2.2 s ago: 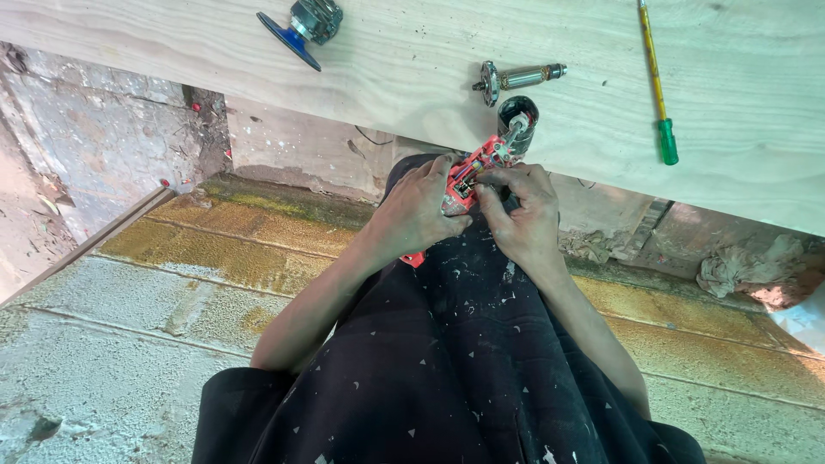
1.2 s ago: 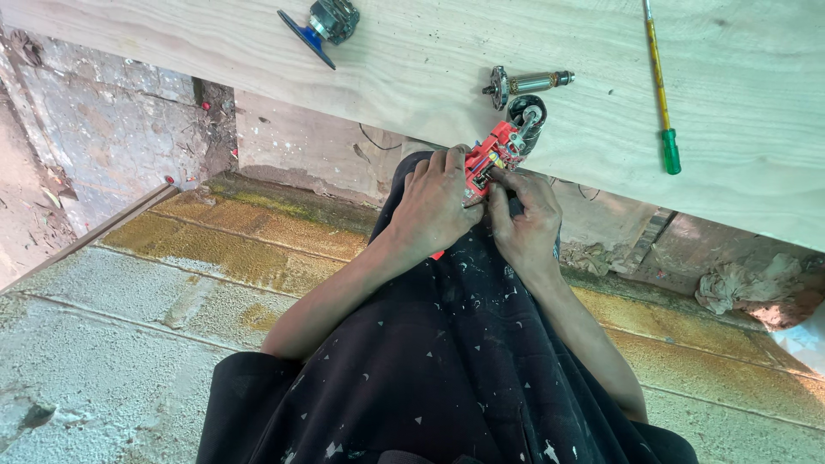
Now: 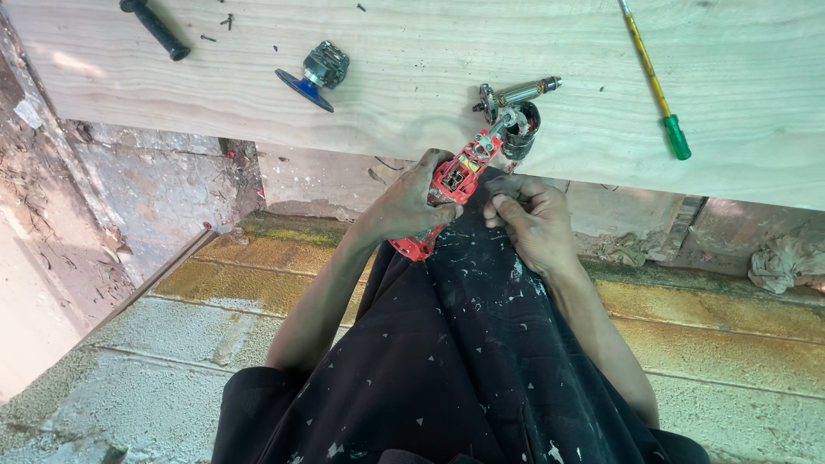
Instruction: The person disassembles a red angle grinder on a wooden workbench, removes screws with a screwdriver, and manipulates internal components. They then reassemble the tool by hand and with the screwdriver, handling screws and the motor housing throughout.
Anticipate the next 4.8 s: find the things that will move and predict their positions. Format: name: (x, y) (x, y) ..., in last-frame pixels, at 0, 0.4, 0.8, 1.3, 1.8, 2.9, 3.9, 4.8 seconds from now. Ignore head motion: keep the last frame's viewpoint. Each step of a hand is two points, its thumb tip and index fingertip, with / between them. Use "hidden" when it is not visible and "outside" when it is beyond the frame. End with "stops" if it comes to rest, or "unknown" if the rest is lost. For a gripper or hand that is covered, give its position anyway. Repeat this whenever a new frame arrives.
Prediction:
red angle grinder housing: (445, 196) (455, 193) (468, 195) (475, 199) (472, 193) (456, 179) (457, 181) (464, 173)
small wire piece with metal end: hidden hidden hidden hidden hidden (520, 177) (503, 164) hidden
left hand: (460, 211)/(449, 157) (472, 212)/(459, 155) (477, 220)/(465, 161) (480, 226)/(477, 170) (479, 218)/(473, 159) (469, 198)/(451, 148) stops
right hand: (496, 196)/(489, 187) (514, 179)/(509, 166) (504, 185)/(499, 165) (516, 189)/(520, 178) (512, 172)/(513, 154) (532, 171)/(524, 159) (524, 169)/(516, 162) (481, 176)/(490, 164)

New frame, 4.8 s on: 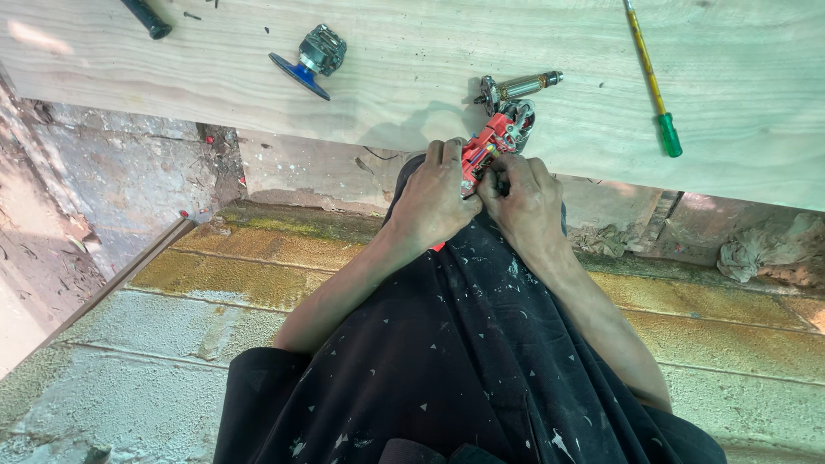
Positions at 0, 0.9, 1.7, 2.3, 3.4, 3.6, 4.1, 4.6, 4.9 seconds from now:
red angle grinder housing: (470, 170) (479, 165) (462, 176) (461, 176) (463, 182) (460, 180) (446, 163) (422, 106) (425, 128)
left hand: (475, 201)/(458, 145) (482, 205)/(466, 145) (475, 195)/(465, 149) (469, 195)/(460, 146) (477, 200)/(462, 147) (479, 201)/(469, 150) (455, 185)/(447, 137) (437, 116)/(421, 81) (444, 135)/(424, 99)
right hand: (487, 173)/(497, 161) (496, 176)/(503, 168) (483, 178)/(489, 167) (484, 173)/(492, 169) (506, 172)/(509, 165) (514, 168)/(501, 164) (532, 135)/(523, 133) (643, 50)/(663, 21) (651, 74)/(657, 48)

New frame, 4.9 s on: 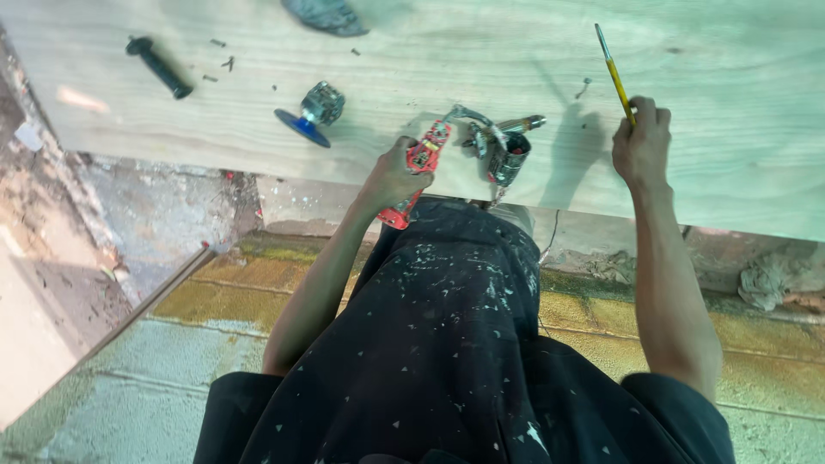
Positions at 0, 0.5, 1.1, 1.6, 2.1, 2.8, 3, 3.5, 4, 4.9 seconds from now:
red angle grinder housing: (415, 170) (434, 184) (440, 184) (439, 183) (420, 193) (417, 216) (421, 220) (433, 229) stops
yellow screwdriver with green handle: (627, 106) (540, 227) (547, 221) (516, 232) (560, 124) (613, 110) stops
small wire piece with metal end: (583, 88) (583, 88) (583, 88) (583, 88) (583, 88) (593, 83) (579, 102) (485, 210) (482, 210) hidden
left hand: (431, 177)/(414, 144) (453, 192)/(428, 161) (462, 192)/(430, 163) (460, 187)/(429, 164) (438, 177)/(424, 166) (413, 165)/(423, 187) (426, 172)/(422, 196) (446, 184)/(437, 201) (452, 180)/(441, 195) (456, 180)/(445, 180)
right hand: (627, 116)/(630, 93) (530, 227)/(526, 208) (543, 220)/(533, 202) (521, 237)/(522, 219) (566, 136)/(571, 123) (586, 75)/(594, 67) (579, 90)/(592, 82) (490, 216)/(488, 208) (487, 211)/(480, 205) (468, 210)/(466, 203)

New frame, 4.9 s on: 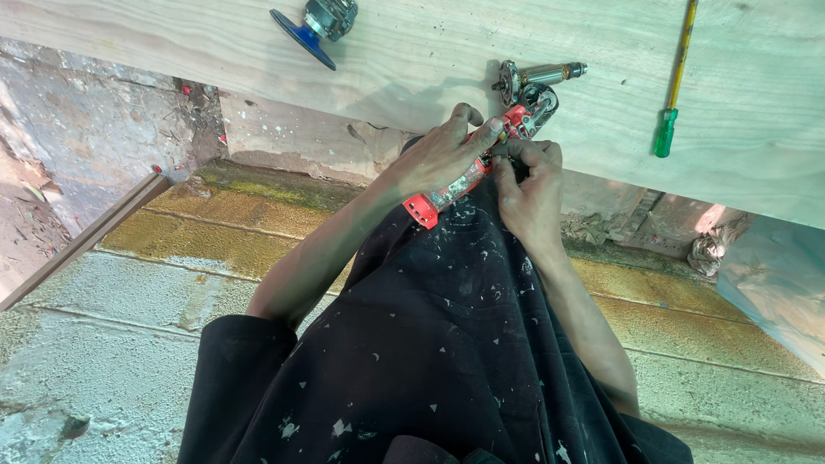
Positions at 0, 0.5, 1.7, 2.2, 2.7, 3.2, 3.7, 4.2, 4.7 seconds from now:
left hand: (498, 124)/(471, 123) (502, 121)/(473, 114) (500, 121)/(474, 115) (501, 121)/(474, 116) (503, 124)/(477, 125) (502, 125)/(474, 119) (500, 126)/(477, 123) (493, 137)/(494, 139) (490, 140)/(489, 141)
right hand: (501, 160)/(499, 152) (503, 160)/(506, 147) (508, 160)/(509, 148) (506, 162)/(508, 150) (509, 157)/(516, 148) (515, 163)/(520, 154) (512, 171)/(521, 157) stops

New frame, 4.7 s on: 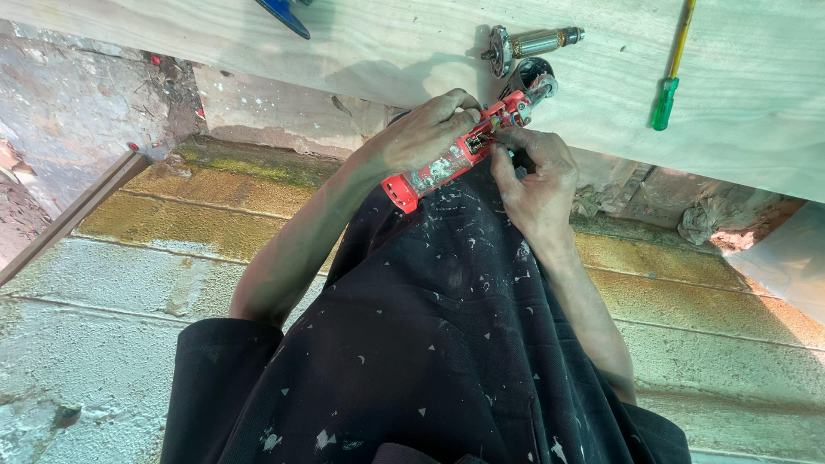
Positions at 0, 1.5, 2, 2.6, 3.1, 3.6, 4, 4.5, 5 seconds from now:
red angle grinder housing: (451, 157) (451, 156) (447, 154) (446, 148) (411, 7) outside stops
left hand: (475, 115)/(475, 115) (472, 113)/(471, 116) (471, 112)/(475, 115) (475, 117)/(471, 108) (435, 30)/outside (544, 111)/(559, 93) (611, 285)/(618, 265) outside unknown
right hand: (496, 149)/(503, 131) (488, 143)/(498, 112) (488, 153)/(498, 114) (497, 139)/(502, 124) (562, 101)/(555, 98) (579, 132)/(568, 127) (595, 239)/(573, 203) (611, 188)/(591, 171) (626, 154)/(612, 144)

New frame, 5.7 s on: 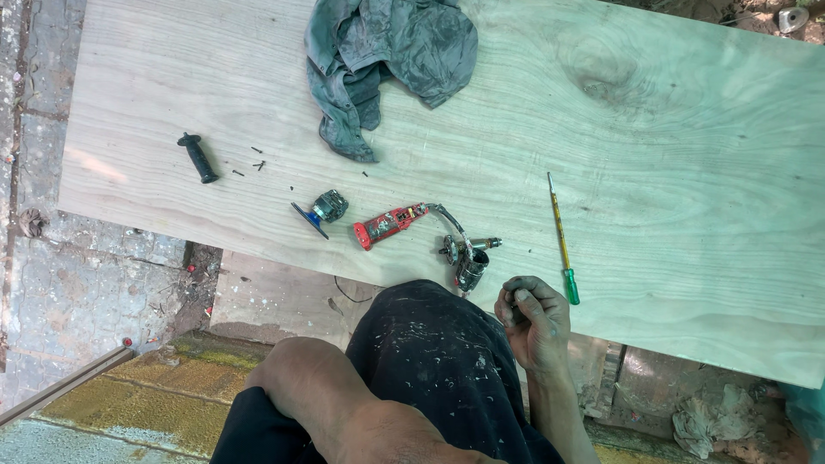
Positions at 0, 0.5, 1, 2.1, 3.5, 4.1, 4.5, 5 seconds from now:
right hand: (517, 291)/(509, 288) (520, 294)/(512, 290) (522, 287)/(514, 283) (517, 279)/(508, 275) (487, 251)/(478, 248) (494, 250)/(485, 247) (487, 247)/(479, 244) (486, 249)/(478, 247)

